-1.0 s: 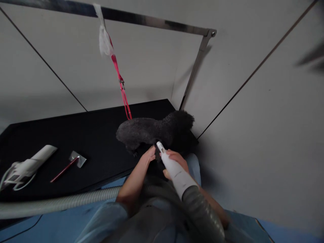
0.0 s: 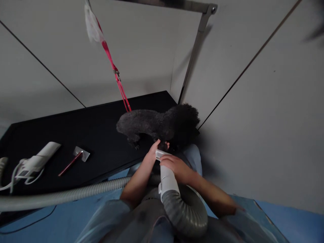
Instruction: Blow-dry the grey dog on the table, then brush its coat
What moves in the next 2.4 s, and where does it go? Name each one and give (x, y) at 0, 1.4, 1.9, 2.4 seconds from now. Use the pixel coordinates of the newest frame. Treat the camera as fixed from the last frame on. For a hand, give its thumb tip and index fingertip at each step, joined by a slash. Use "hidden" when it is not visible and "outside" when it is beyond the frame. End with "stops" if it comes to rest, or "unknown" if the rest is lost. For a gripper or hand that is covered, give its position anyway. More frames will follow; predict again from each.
white dryer brush nozzle with grey hose: (167, 175) (189, 147) (187, 145) (190, 147)
right hand: (164, 173)/(159, 167) (191, 144)/(188, 143) (187, 144)/(185, 141) (190, 147)/(189, 143)

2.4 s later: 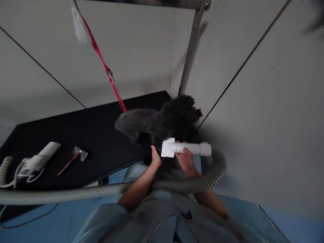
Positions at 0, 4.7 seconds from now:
white dryer brush nozzle with grey hose: (185, 148) (196, 114)
grey dog: (155, 122) (145, 121)
left hand: (151, 145)/(159, 141) (175, 132)/(174, 125)
right hand: (184, 148)/(184, 144) (192, 114)/(193, 112)

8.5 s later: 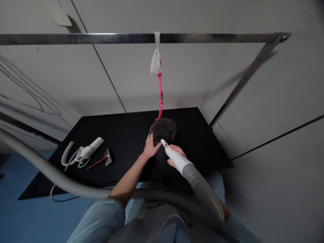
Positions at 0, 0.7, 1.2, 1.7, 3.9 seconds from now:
white dryer brush nozzle with grey hose: (175, 157) (194, 149) (192, 148) (199, 153) (183, 153)
right hand: (168, 160)/(172, 150) (188, 150)/(192, 145) (186, 148)/(190, 144) (195, 152)/(198, 149) (177, 153)/(184, 146)

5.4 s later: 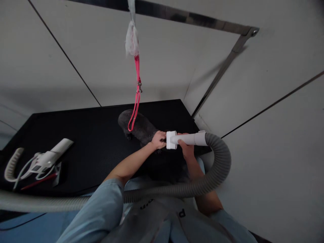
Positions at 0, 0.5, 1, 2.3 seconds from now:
white dryer brush nozzle with grey hose: (185, 140) (189, 142) (199, 144) (189, 155)
right hand: (178, 141)/(182, 136) (181, 143)/(185, 137) (192, 144)/(196, 139) (184, 156)/(186, 148)

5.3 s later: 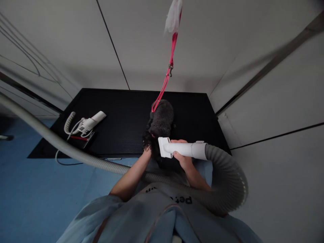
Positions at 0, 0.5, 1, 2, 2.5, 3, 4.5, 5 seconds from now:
white dryer brush nozzle with grey hose: (181, 149) (183, 147) (187, 144) (187, 142) (188, 146) (186, 150) (191, 143) (192, 143)
right hand: (173, 152)/(177, 143) (175, 152)/(178, 142) (179, 149)/(182, 139) (181, 145)/(185, 138) (182, 148)/(186, 141) (178, 152)/(182, 144) (184, 143)/(188, 137) unknown

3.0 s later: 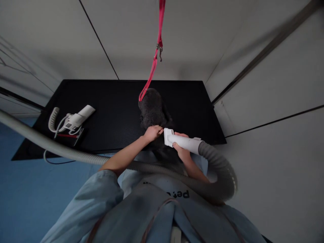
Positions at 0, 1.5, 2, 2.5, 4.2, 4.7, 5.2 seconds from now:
white dryer brush nozzle with grey hose: (182, 142) (187, 135) (188, 134) (190, 134) hidden (196, 132) (201, 132)
grey dog: (154, 119) (156, 112) (156, 111) (156, 111) hidden (159, 113) hidden
left hand: (163, 131)/(162, 132) (165, 129)/(167, 127) (171, 122)/(173, 123) (165, 124)/(172, 119) unknown
right hand: (174, 144)/(178, 136) (179, 135)/(184, 128) unknown

